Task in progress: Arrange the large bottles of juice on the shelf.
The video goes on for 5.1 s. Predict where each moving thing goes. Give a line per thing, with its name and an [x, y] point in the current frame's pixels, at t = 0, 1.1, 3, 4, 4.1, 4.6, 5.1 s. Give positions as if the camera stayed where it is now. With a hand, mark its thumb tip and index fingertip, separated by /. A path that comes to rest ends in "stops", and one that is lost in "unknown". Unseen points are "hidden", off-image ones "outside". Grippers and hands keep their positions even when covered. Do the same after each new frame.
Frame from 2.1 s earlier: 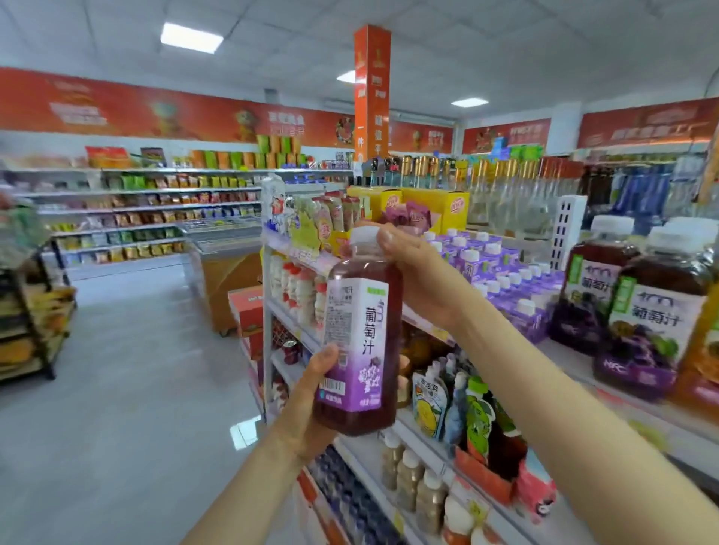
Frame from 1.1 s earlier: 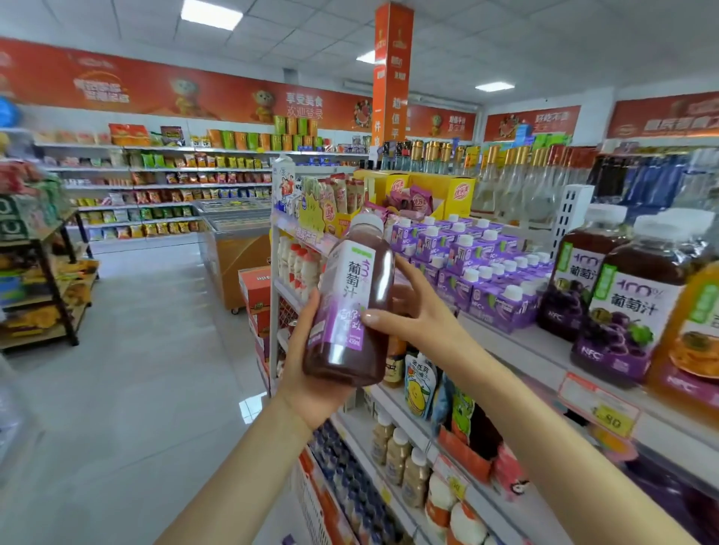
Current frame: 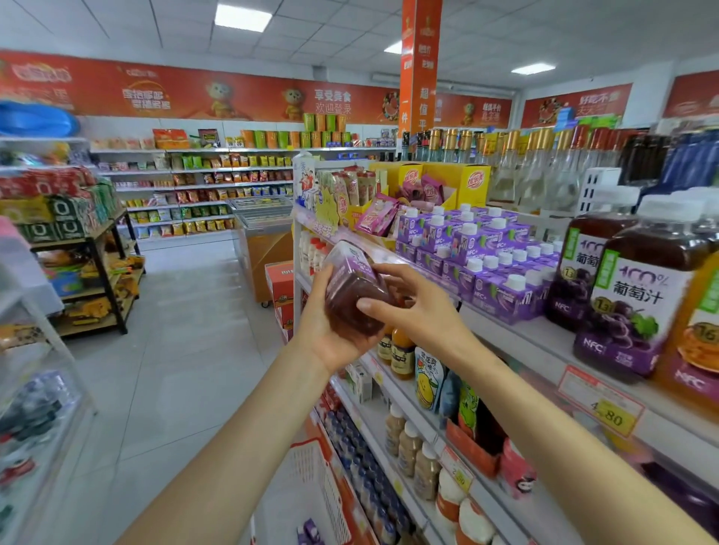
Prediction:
large grape juice bottle: [358, 292] [479, 227] [608, 222] [503, 135] [485, 170] [423, 203] [415, 211]
left hand: [343, 256]/[384, 280] [486, 270]/[453, 220] [492, 299]/[507, 272] [465, 217]/[428, 175] [474, 215]/[416, 161] [447, 196]/[439, 194] [423, 197]/[448, 208]
right hand: [352, 304]/[367, 264] [463, 186]/[479, 134] [602, 200]/[591, 194] [508, 49]/[513, 23] [479, 86]/[487, 65] [439, 127]/[451, 106] [446, 160]/[439, 157]

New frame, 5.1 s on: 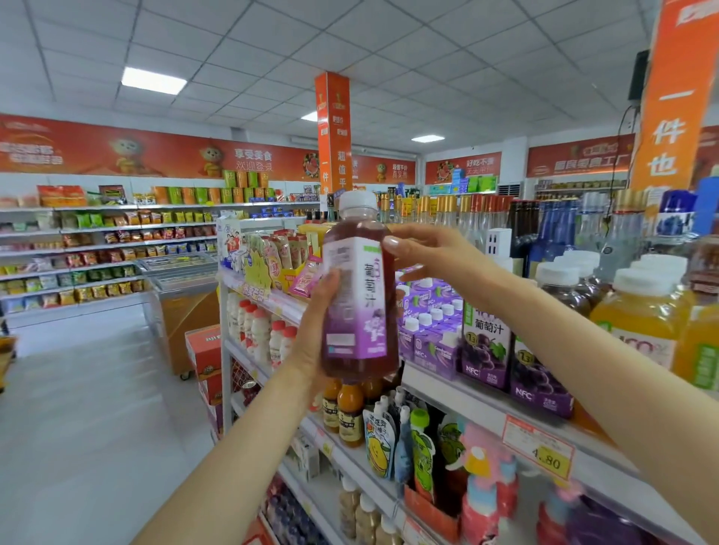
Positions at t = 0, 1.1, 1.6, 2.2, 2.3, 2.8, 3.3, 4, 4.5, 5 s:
large grape juice bottle: [358, 290] [397, 348] [410, 346] [433, 233] [451, 208] [492, 190] [517, 251] [518, 274] [516, 275] [523, 288]
left hand: [367, 284]/[388, 285] [389, 260]/[383, 236] [408, 255]/[412, 240] [408, 149]/[397, 140] [409, 172]/[401, 172] [486, 338]/[466, 292] [528, 341]/[486, 293] [509, 338]/[473, 295] [511, 341]/[476, 298] [501, 346]/[473, 303]
right hand: [382, 242]/[374, 237] [387, 386]/[375, 340] [422, 377]/[379, 344] [413, 201]/[432, 186] [434, 181]/[450, 162] [486, 167]/[513, 141] [498, 242]/[496, 206] [506, 262]/[500, 256] [504, 271]/[500, 264] [517, 237]/[503, 226]

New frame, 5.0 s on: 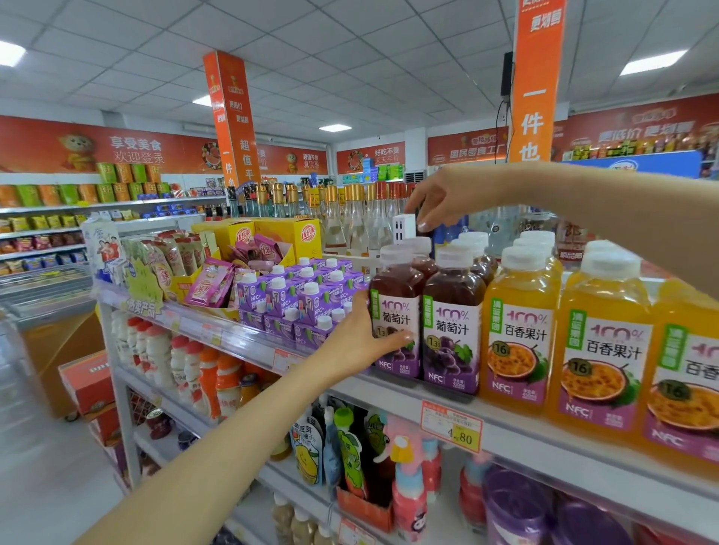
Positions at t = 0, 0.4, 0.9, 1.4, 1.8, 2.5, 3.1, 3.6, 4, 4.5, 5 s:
large grape juice bottle: [452, 324] [452, 324] [429, 270] [343, 395] [330, 454] [298, 417] [312, 426] [277, 416] [277, 409] [314, 380] [393, 332]
left hand: [411, 335]/[382, 294] [401, 332]/[384, 293] [428, 336]/[404, 294] [349, 433]/[345, 396] [312, 510]/[345, 450] [283, 417]/[301, 418] [298, 410]/[311, 423] [244, 388]/[303, 390] [237, 384]/[293, 386] [316, 384]/[294, 342] [406, 314]/[400, 239]
right hand: [416, 224]/[403, 213] [430, 274]/[427, 259] [408, 192]/[404, 172] [340, 289]/[332, 272] [337, 339]/[316, 320] [291, 389]/[303, 362] [306, 389]/[306, 373] [281, 482]/[288, 363] [290, 475]/[277, 384] [311, 440]/[325, 376] [421, 365]/[417, 311]

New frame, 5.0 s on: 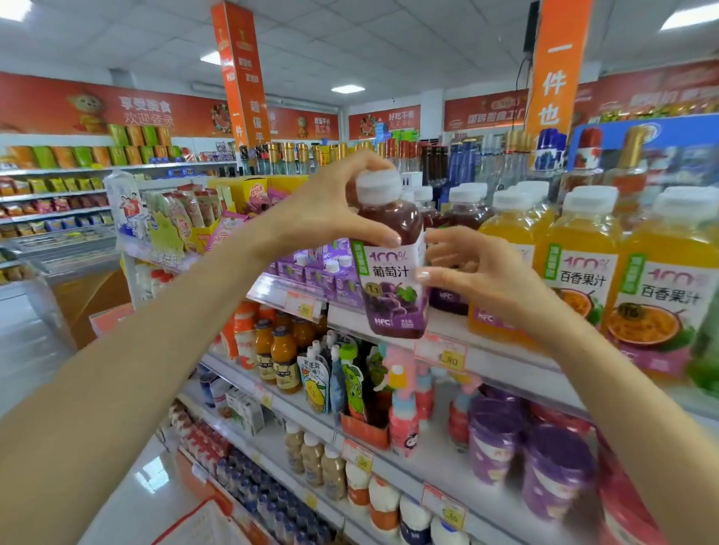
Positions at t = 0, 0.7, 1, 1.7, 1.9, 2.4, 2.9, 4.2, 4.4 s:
large grape juice bottle: [390, 258] [444, 262] stops
large grape juice bottle: [458, 230] [458, 230] [458, 230] [483, 190] [473, 150] [378, 54] [209, 204] outside [76, 389]
left hand: [400, 238]/[398, 174] [460, 236]/[460, 194] [458, 239]/[460, 192] [433, 237]/[429, 196] [413, 226]/[409, 186] [390, 158]/[348, 119] [290, 223]/[275, 221] [30, 453]/[179, 380] [172, 367]/[191, 363]
right hand: [410, 277]/[412, 241] [499, 153]/[494, 154] [470, 184]/[462, 180] [455, 196]/[446, 192] [455, 143]/[440, 133] outside [260, 144]/[261, 126] [196, 281]/[183, 274] [204, 295]/[200, 296]

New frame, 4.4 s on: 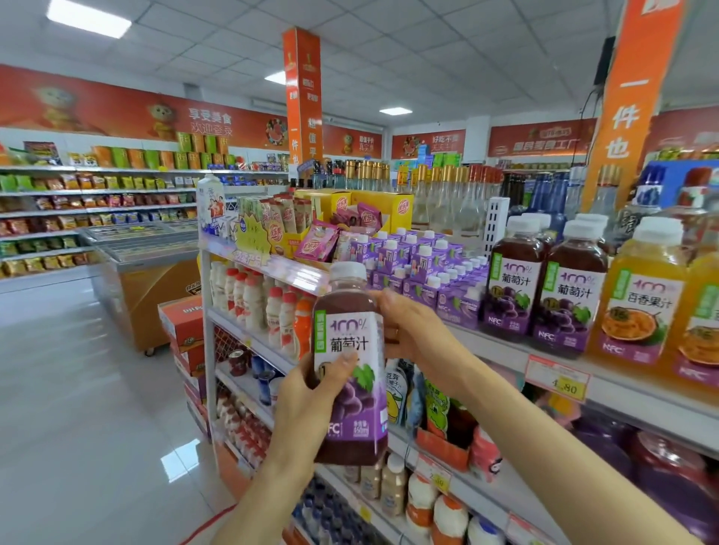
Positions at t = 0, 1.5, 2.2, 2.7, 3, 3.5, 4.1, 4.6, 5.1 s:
large grape juice bottle: [349, 366] [431, 346] [442, 338] [444, 328] [434, 312] [466, 289] [542, 247] [643, 116] [625, 161]
left hand: [356, 358]/[353, 358] [427, 382]/[410, 354] [439, 391]/[408, 350] [419, 373]/[423, 351] [410, 351]/[433, 339] [455, 346]/[411, 307] [492, 307]/[464, 264] [556, 240]/[529, 199] [568, 261]/[569, 213]
right hand: [375, 298]/[353, 298] [417, 296]/[411, 311] [441, 306]/[426, 291] [448, 250]/[439, 267] [431, 232]/[425, 252] [454, 214]/[452, 240] [557, 191]/[538, 196] [629, 34]/[630, 47] [600, 104]/[614, 105]

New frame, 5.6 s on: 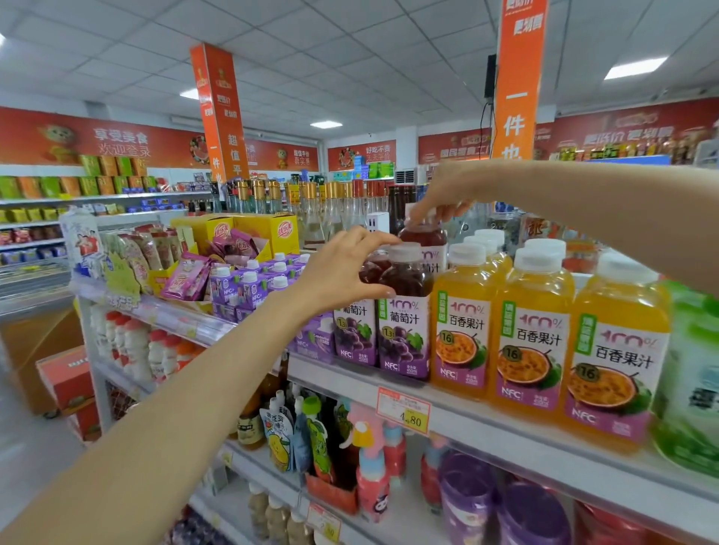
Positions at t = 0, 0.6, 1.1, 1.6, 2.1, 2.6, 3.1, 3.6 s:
large grape juice bottle: [424, 245] [431, 264] stops
large grape juice bottle: hidden hidden [445, 254] [437, 222] [389, 95] [320, 259] [283, 423] [271, 428]
left hand: [398, 288]/[398, 234] [397, 289]/[398, 236] [398, 287]/[399, 236] [398, 286]/[400, 234] [375, 240]/[352, 184] [358, 318]/[314, 273] [282, 407]/[291, 415] [249, 399]/[268, 409]
right hand: [407, 221]/[429, 218] [407, 246]/[433, 245] [429, 238]/[420, 235] [424, 198]/[429, 193] [392, 10]/[397, 14] [305, 177]/[308, 179] [261, 316]/[260, 303] [256, 403]/[281, 341]

